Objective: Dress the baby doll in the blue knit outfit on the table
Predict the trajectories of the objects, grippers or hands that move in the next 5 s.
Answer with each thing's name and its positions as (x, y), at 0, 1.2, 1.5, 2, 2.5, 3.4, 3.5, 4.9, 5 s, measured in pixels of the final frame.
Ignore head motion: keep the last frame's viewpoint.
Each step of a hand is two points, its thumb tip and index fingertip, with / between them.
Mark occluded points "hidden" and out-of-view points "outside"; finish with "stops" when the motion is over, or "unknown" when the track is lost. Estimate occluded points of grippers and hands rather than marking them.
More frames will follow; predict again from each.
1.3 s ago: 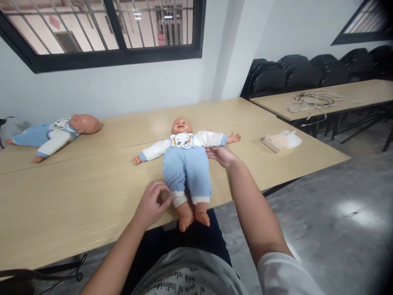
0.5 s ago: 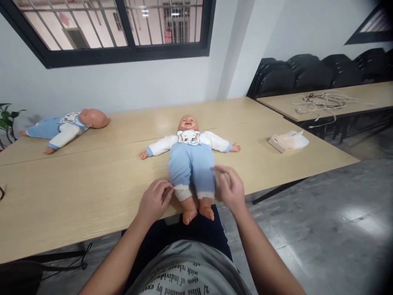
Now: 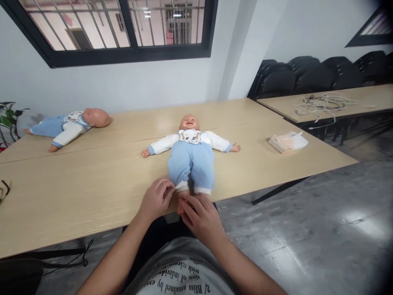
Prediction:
left hand: (173, 189)/(173, 190) (168, 192)/(170, 197) (169, 196)/(169, 197) (175, 205)/(179, 201) (174, 204)/(176, 204) (184, 210)/(189, 206) (183, 210)/(190, 206) (175, 198)/(180, 194) (175, 197)/(180, 195)
right hand: (185, 209)/(177, 201) (183, 207)/(181, 196) (180, 209)/(180, 198) (177, 212)/(175, 206) (205, 198)/(202, 191) (204, 201)/(204, 198) (204, 199)/(203, 199) (202, 201)/(199, 191) (197, 200)/(194, 190)

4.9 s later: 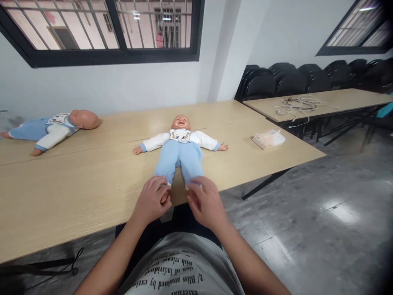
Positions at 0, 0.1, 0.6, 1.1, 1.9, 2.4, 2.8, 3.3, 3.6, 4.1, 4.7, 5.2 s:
left hand: (167, 194)/(171, 191) (167, 194)/(171, 191) (168, 194)/(172, 194) (156, 157)/(158, 151) (173, 136)/(174, 135) (171, 134)/(172, 135) (171, 135)/(172, 137) (171, 134)/(168, 137) (156, 131)/(156, 138) (153, 139)/(149, 143) (155, 139)/(148, 144) (159, 139)/(153, 144)
right hand: (192, 195)/(190, 186) (187, 195)/(185, 186) (187, 195)/(183, 192) (196, 141)/(192, 138) (194, 135)/(193, 136) (197, 135)/(197, 138) (196, 134)/(197, 139) (196, 135)/(197, 139) (197, 135)/(197, 137) stops

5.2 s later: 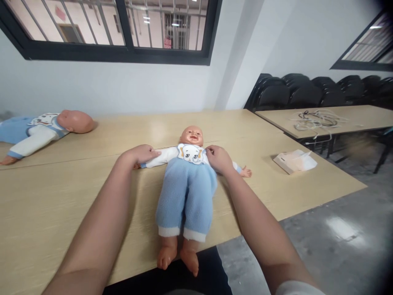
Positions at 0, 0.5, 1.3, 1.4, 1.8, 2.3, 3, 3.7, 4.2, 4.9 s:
baby doll in blue overalls: (189, 175) (189, 177) (188, 177) (188, 177) (188, 178) (185, 176) (189, 176) (214, 134) (231, 120) (233, 117)
left hand: (162, 155)/(153, 160) (182, 153)/(175, 157) (186, 155)/(188, 153) (186, 156)/(188, 154) (197, 162)/(196, 164) (157, 166)/(157, 152) (155, 161)/(146, 146) (150, 156)/(142, 148) (155, 162)/(151, 156) (131, 139)/(132, 136)
right hand: (207, 149)/(204, 152) (208, 150)/(206, 155) (201, 151)/(197, 152) (200, 152)/(196, 154) (205, 150)/(202, 153) (213, 168)/(213, 157) (169, 233)/(160, 208) (197, 139)/(193, 136) (215, 121)/(216, 121) (212, 129)/(211, 127)

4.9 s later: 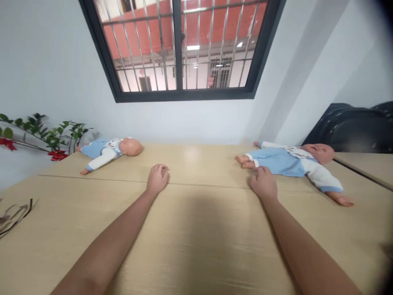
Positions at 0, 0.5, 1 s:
left hand: (165, 172)/(166, 168) (112, 162)/(104, 159) (125, 151)/(121, 151)
right hand: (255, 175)/(253, 171) (248, 182)/(246, 180) (250, 183)/(247, 185)

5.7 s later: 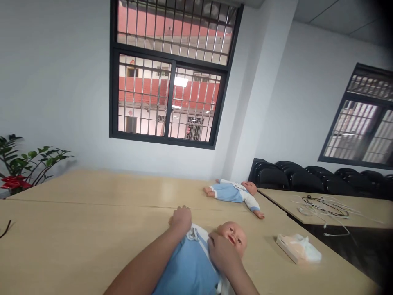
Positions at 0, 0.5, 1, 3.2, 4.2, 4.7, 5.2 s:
baby doll with white top: (200, 262) (193, 254) (194, 249) (185, 226) stops
blue knit overalls: (187, 269) (174, 266) (178, 262) (97, 273) (120, 264) (175, 188) (185, 244)
right hand: (211, 238)/(207, 245) (206, 233)/(209, 235) (209, 230)/(210, 228) outside outside (212, 166)/(207, 169) (217, 283)/(221, 287)

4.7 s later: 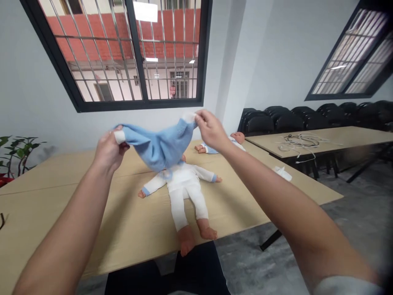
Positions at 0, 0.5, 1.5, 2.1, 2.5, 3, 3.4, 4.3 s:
blue knit overalls: (158, 147) (181, 193) (183, 196) (183, 195) (185, 196) (182, 192) stops
right hand: (196, 114)/(192, 120) (210, 214)/(214, 215) (182, 164)/(184, 171) (180, 170)/(176, 170) (182, 174)/(177, 175) (180, 180)/(173, 172) (181, 170)/(177, 166) (182, 178)/(175, 173)

